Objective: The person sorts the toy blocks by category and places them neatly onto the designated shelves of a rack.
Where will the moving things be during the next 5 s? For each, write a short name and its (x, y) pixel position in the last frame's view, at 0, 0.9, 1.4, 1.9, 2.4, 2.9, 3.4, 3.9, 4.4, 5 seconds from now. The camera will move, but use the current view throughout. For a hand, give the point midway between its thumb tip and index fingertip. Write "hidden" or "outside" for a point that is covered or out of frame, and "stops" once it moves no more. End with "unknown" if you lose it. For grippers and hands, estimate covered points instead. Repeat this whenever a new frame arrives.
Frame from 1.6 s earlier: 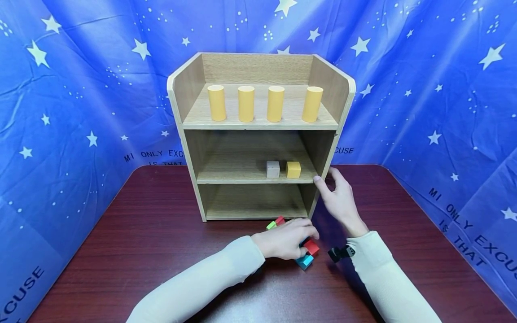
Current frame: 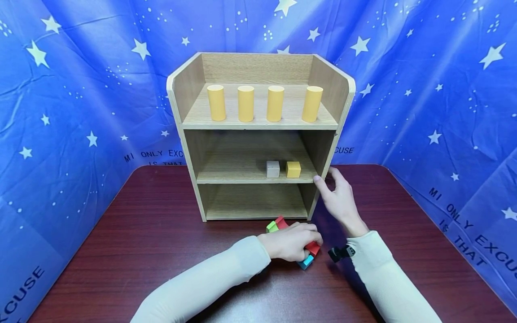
red cube block: (313, 248) (311, 242) (306, 235) (291, 230) (279, 224) (267, 220) (259, 213) (252, 201) (252, 182) (252, 171)
left hand: (318, 250) (318, 243) (312, 237) (298, 231) (286, 226) (272, 221) (264, 214) (257, 202) (257, 182) (257, 169)

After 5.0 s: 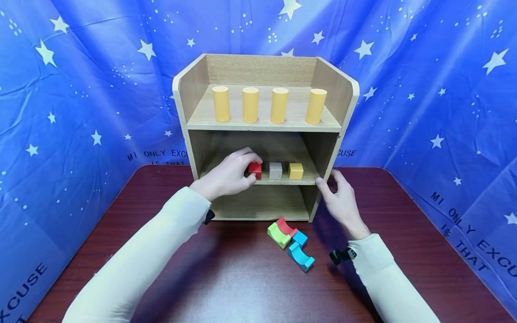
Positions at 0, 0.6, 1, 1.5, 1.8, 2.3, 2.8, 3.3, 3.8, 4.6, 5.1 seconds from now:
left hand: (260, 170) (261, 168) (261, 167) (259, 172) (260, 176) (260, 180) (266, 191) (277, 203) (288, 217) (300, 230) (304, 233)

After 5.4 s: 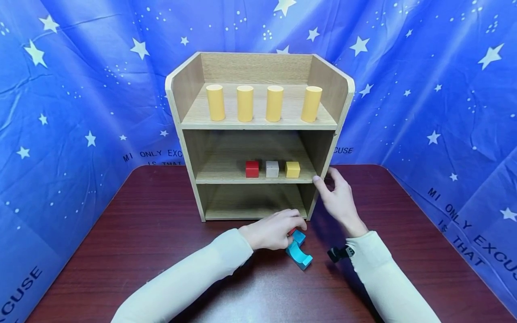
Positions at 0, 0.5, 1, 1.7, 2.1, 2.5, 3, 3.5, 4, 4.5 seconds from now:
blue cube block: (298, 238) (298, 238) (298, 238) (301, 237) (301, 236) (302, 234) (303, 229) (295, 227) (279, 227) (265, 225)
left hand: (302, 234) (303, 237) (304, 240) (306, 238) (305, 237) (306, 233) (308, 229) (301, 227) (284, 227) (270, 224)

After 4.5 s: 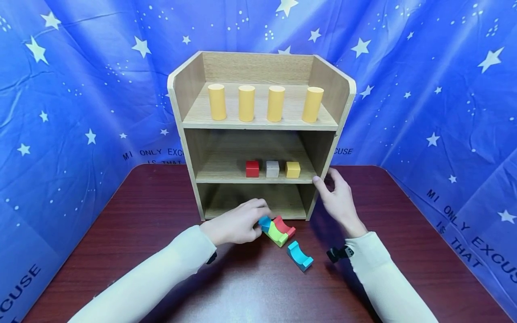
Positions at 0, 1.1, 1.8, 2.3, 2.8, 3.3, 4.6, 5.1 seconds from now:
blue cube block: (265, 224) (244, 210) (236, 186) (231, 170) stops
left hand: (270, 224) (249, 209) (241, 185) (236, 168) (234, 164) (233, 165) (242, 175) (251, 188)

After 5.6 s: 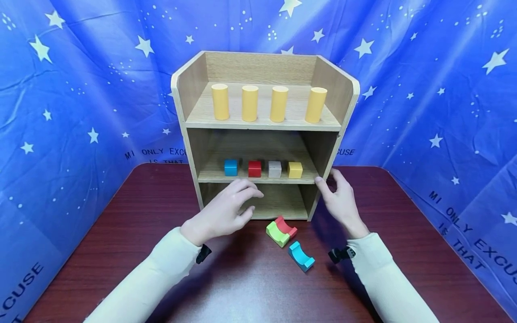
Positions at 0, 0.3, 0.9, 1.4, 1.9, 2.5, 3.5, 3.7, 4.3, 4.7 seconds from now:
left hand: (260, 202) (266, 211) (274, 220) (278, 227) (278, 227) (276, 229) (276, 237) stops

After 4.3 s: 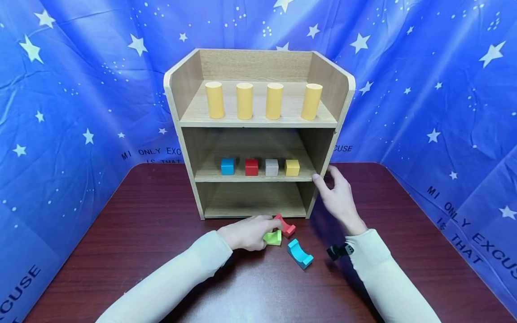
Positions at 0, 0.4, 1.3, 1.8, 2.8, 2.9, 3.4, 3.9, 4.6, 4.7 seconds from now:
green arch block: (271, 238) (271, 238) (272, 224) (277, 213) (283, 204) stops
left hand: (277, 238) (276, 239) (276, 225) (283, 214) (289, 204) (289, 204) (291, 204) (289, 205) stops

